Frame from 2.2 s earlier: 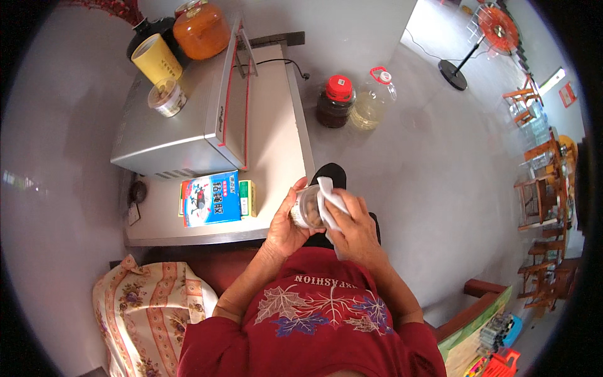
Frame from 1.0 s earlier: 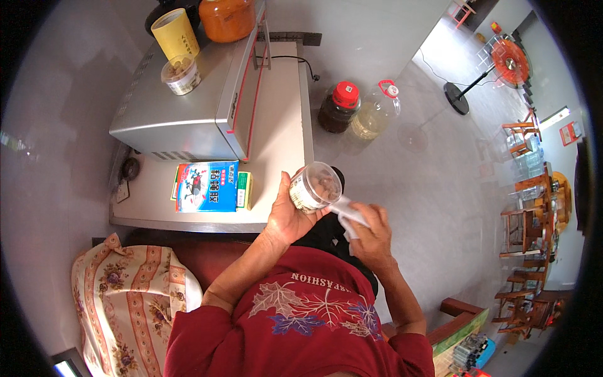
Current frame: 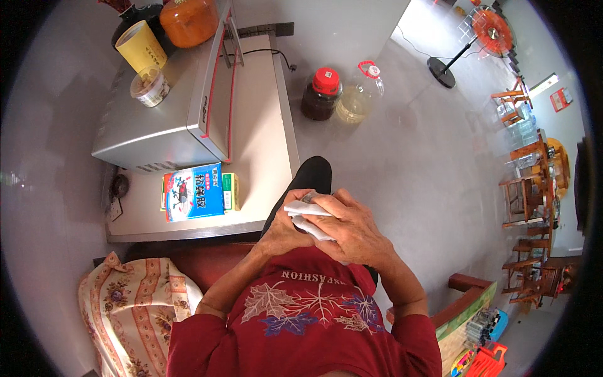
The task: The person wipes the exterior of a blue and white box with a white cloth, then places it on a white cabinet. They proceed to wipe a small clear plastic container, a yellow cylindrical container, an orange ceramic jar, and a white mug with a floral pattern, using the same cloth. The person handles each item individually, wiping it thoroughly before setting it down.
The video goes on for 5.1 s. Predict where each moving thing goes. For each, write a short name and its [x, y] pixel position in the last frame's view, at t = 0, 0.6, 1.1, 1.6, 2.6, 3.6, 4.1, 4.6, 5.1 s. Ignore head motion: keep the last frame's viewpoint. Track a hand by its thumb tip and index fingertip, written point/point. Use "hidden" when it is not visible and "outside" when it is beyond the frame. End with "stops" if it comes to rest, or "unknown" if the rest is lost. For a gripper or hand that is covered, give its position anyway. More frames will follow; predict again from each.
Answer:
white cloth: [307, 213] [299, 233] [328, 214] [312, 193] [307, 223] [311, 235] [311, 237] [320, 234] [318, 234]
small clear plastic container of nuts: [302, 195] [310, 209] [303, 200] [282, 181] [280, 183] [215, 193] [205, 186] [253, 170] [242, 173]
left hand: [322, 239]/[313, 192] [322, 241]/[305, 196] [282, 208]/[298, 178] [261, 189]/[280, 167] [277, 196]/[285, 188] [215, 202]/[219, 198] [204, 193]/[202, 195] [256, 174]/[253, 176] [244, 177]/[236, 178]
right hand: [320, 234]/[303, 211] [314, 247]/[296, 231] [325, 186]/[313, 173] [312, 185]/[317, 156] [316, 187]/[313, 173] [312, 211]/[301, 211] [310, 213]/[302, 214] [324, 214]/[314, 216] [320, 214]/[311, 211]

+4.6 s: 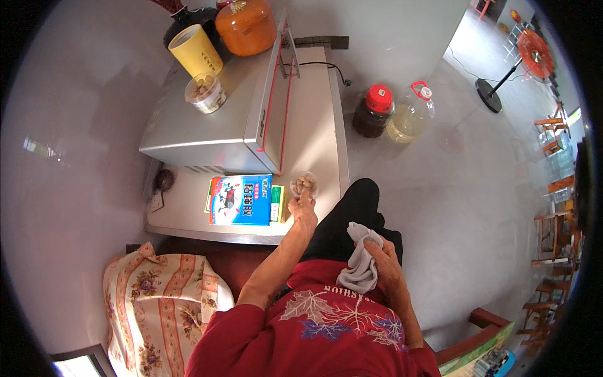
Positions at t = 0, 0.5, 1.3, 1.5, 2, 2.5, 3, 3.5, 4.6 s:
white cloth: [361, 258] [359, 258] [345, 261] [344, 261] [358, 209] [360, 218] [341, 216] [328, 212] [354, 235]
small clear plastic container of nuts: [205, 93] [205, 93] [205, 92] [200, 94] [331, 196] [343, 218] [351, 214] [358, 211] [356, 209]
left hand: [305, 188]/[301, 189] [292, 189]/[283, 188] [225, 95]/[193, 89] [223, 97]/[191, 90] [354, 216]/[322, 167] [356, 232]/[342, 193] [359, 239]/[358, 206] [358, 232]/[349, 202] [339, 231]/[336, 179]
right hand: [368, 240]/[358, 239] [364, 239]/[355, 235] [345, 258]/[341, 244] [345, 255]/[340, 241] [363, 224]/[363, 197] [357, 213]/[358, 191] [342, 226]/[340, 207] [331, 239]/[332, 222] [350, 257]/[355, 238]

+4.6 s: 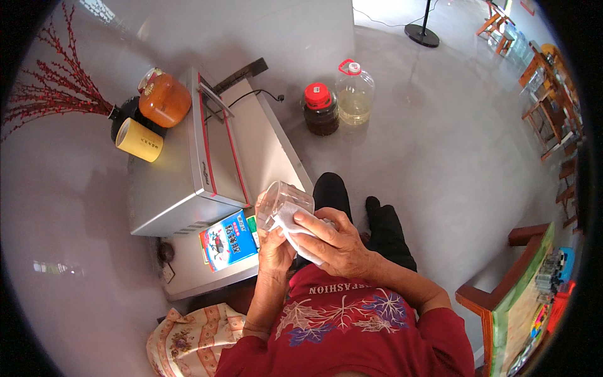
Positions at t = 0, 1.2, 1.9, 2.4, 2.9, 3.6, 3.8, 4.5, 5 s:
white cloth: [297, 229] [357, 237] [322, 244] [337, 236] [337, 259] [310, 210] [311, 217] [349, 247] [338, 254]
small clear plastic container of nuts: [285, 207] [313, 250] [288, 203] [302, 218] [298, 213] [310, 231] [311, 234] [309, 230] [263, 208]
left hand: [282, 231]/[272, 190] [315, 279]/[291, 190] [290, 210]/[275, 188] [327, 240]/[281, 195] [320, 229]/[279, 190] [333, 239]/[296, 205] [333, 239]/[298, 210] [331, 244]/[299, 211] [278, 213]/[246, 203]
right hand: [306, 249]/[293, 231] [326, 226]/[296, 216] [317, 208]/[305, 197] [334, 195]/[318, 181] [315, 219]/[302, 225] [318, 218]/[305, 202] [326, 238]/[314, 226] [337, 216]/[328, 218] [330, 238]/[324, 235]

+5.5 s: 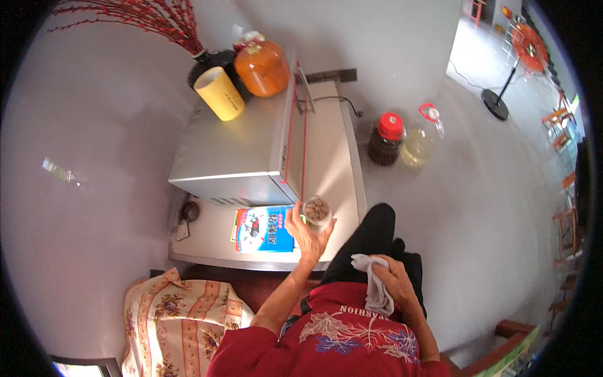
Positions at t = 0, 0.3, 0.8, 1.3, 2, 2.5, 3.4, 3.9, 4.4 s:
white cloth: [375, 283] [373, 281] [374, 278] [366, 274] [383, 266] [389, 221] [404, 246] [436, 239] [435, 221]
yellow cylindrical container: [220, 93] [220, 93] [222, 95] [217, 94] [243, 132] [357, 209] [380, 230] [410, 245] [407, 256]
left hand: [332, 221]/[296, 204] [275, 175]/[230, 166] [239, 98]/[204, 106] [235, 94]/[203, 97] [259, 148]/[239, 127] [366, 235]/[353, 194] [372, 260]/[355, 201] [396, 268]/[387, 213] [387, 281]/[385, 220]
right hand: [377, 267]/[367, 262] [373, 265]/[365, 263] [374, 263]/[366, 262] [370, 263]/[359, 262] [390, 252]/[384, 243] [378, 229]/[395, 190] [408, 228]/[403, 203] [441, 241]/[448, 220] [442, 228]/[425, 206]

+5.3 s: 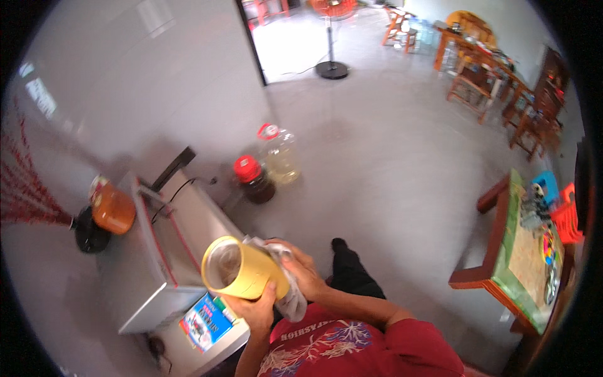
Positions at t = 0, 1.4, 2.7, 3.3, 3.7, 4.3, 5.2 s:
white cloth: [286, 281] [251, 255] [271, 241] [242, 260] [282, 279] [305, 299] [256, 299]
yellow cylindrical container: [244, 270] [232, 277] [232, 280] [254, 296] [234, 276] [264, 270] [313, 303]
left hand: [270, 283]/[220, 269] [277, 287]/[227, 259] [272, 304]/[236, 265] [270, 318]/[241, 269] [247, 297]/[217, 262] [288, 285]/[245, 258] [315, 333]/[308, 294]
right hand: [283, 256]/[268, 245] [258, 299]/[239, 275] [264, 294]/[254, 262] [239, 250]/[220, 267] [248, 241]/[236, 248] [291, 255]/[280, 248] [280, 304]/[273, 311]

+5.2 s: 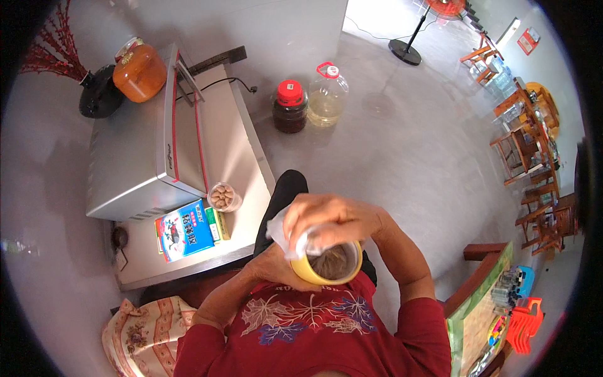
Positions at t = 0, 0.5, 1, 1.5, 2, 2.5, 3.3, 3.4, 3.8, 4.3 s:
white cloth: [287, 234] [322, 207] [342, 197] [316, 182] [314, 192] [321, 203] [305, 216] [297, 195] [309, 177] [290, 225]
yellow cylindrical container: [327, 259] [287, 199] [302, 195] [286, 200] [288, 183] [284, 188] [265, 182] [261, 176] [273, 191] [256, 171]
left hand: [314, 292]/[327, 247] [308, 220]/[282, 178] [312, 231]/[294, 167] [296, 231]/[281, 166] [291, 201]/[261, 149] [295, 208]/[264, 159] [276, 193]/[256, 163] [272, 187]/[252, 162] [284, 212]/[263, 170] [275, 188]/[230, 163]
right hand: [318, 251]/[300, 254] [327, 190]/[312, 166] [347, 187]/[337, 156] [307, 232]/[309, 204] [300, 229]/[303, 195] [326, 195]/[316, 159] [305, 203]/[301, 169] [283, 226]/[288, 191] [316, 185]/[304, 145] [311, 186]/[291, 175]

